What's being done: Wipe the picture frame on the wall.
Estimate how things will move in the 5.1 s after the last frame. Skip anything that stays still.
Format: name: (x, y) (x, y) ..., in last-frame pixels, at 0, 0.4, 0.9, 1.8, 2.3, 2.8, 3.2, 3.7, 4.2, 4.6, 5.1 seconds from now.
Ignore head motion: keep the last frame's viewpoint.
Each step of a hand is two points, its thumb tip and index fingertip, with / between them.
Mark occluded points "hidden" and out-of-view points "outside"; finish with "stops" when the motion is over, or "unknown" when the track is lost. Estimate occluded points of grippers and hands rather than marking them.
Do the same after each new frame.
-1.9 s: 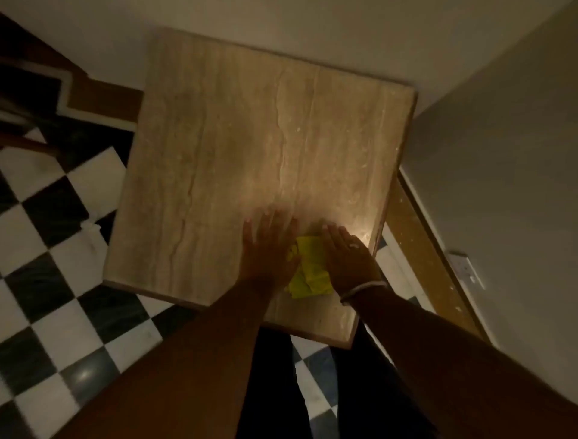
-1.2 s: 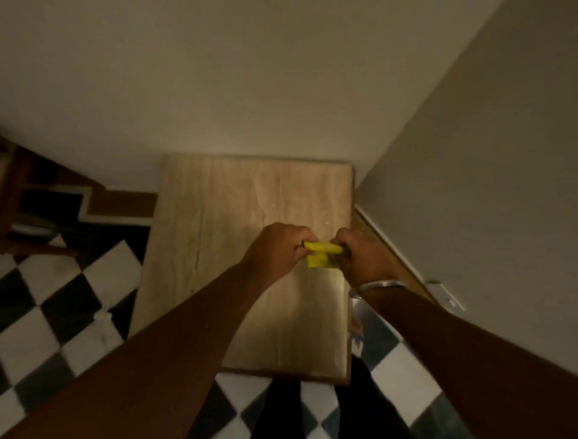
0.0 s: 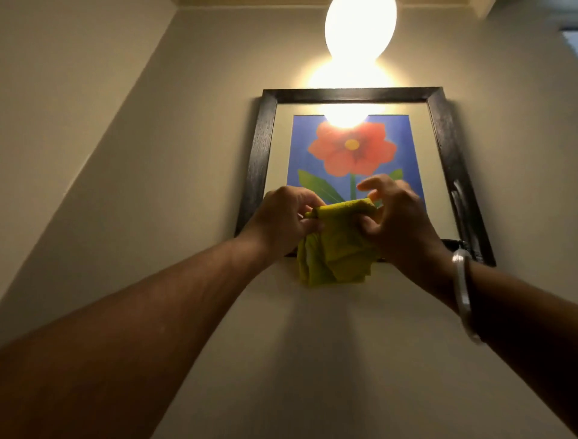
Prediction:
yellow cloth: (338, 243) (332, 248) (384, 249) (348, 262) (357, 249) (356, 251) (428, 227) (454, 269) (431, 189) (456, 220) (445, 170)
left hand: (323, 228)/(326, 217) (303, 218)/(291, 181) (306, 234)/(302, 185) (318, 244)/(316, 195) (316, 244)/(314, 197) (316, 245)/(315, 198) (318, 244)/(317, 199) (324, 243)/(319, 194) (416, 250)/(410, 197) stops
right hand: (364, 218)/(358, 190) (343, 237)/(333, 214) (377, 252)/(391, 219) (343, 277)/(345, 247) (339, 257)/(342, 224) (342, 259)/(345, 226) (426, 212)/(429, 178) (455, 286)/(454, 232) (438, 173)/(440, 139) (458, 227)/(454, 199) (460, 171)/(448, 156)

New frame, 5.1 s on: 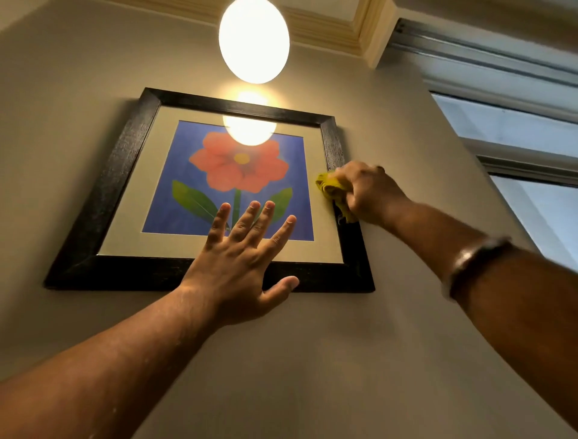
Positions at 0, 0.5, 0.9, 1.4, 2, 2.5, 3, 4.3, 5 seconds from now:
yellow cloth: (332, 190) (359, 266) (365, 263) (357, 279) (337, 270) (336, 235) (314, 154) (343, 263) (343, 296)
left hand: (296, 276)/(291, 213) (296, 275)/(290, 211) (296, 275)/(290, 212) (296, 276)/(291, 213) (296, 279)/(292, 216) (296, 276)/(287, 211) (295, 277)/(286, 212) (296, 278)/(285, 214) (294, 276)/(271, 209)
right hand: (344, 191)/(335, 176) (365, 274)/(357, 248) (374, 282)/(362, 255) (361, 284)/(355, 264) (336, 279)/(327, 259) (338, 272)/(332, 226) (318, 152)/(319, 132) (345, 251)/(335, 216) (348, 317)/(340, 265)

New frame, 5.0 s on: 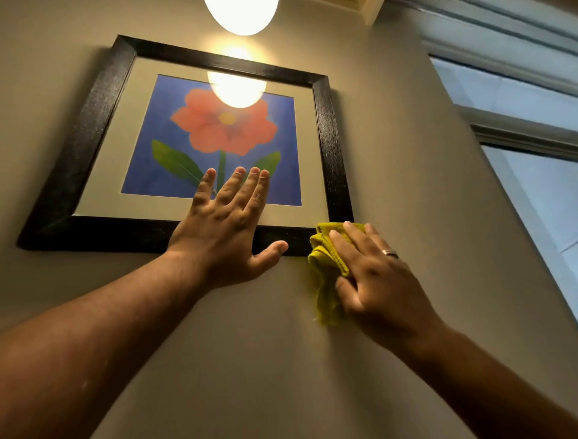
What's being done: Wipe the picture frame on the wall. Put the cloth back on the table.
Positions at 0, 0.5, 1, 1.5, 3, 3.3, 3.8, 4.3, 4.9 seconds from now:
yellow cloth: (331, 259) (321, 250) (265, 236) (261, 221) (304, 183) (163, 232) hidden hidden hidden
left hand: (283, 240)/(260, 172) (120, 258)/(114, 169) (112, 280)/(106, 168) (100, 289)/(107, 168) (132, 269)/(109, 167) (56, 313)/(78, 188) unknown
right hand: (336, 279)/(329, 229) (314, 263)/(319, 222) (258, 248)/(275, 213) (261, 227)/(278, 194) (306, 201)/(296, 165) (132, 268)/(119, 235) unknown

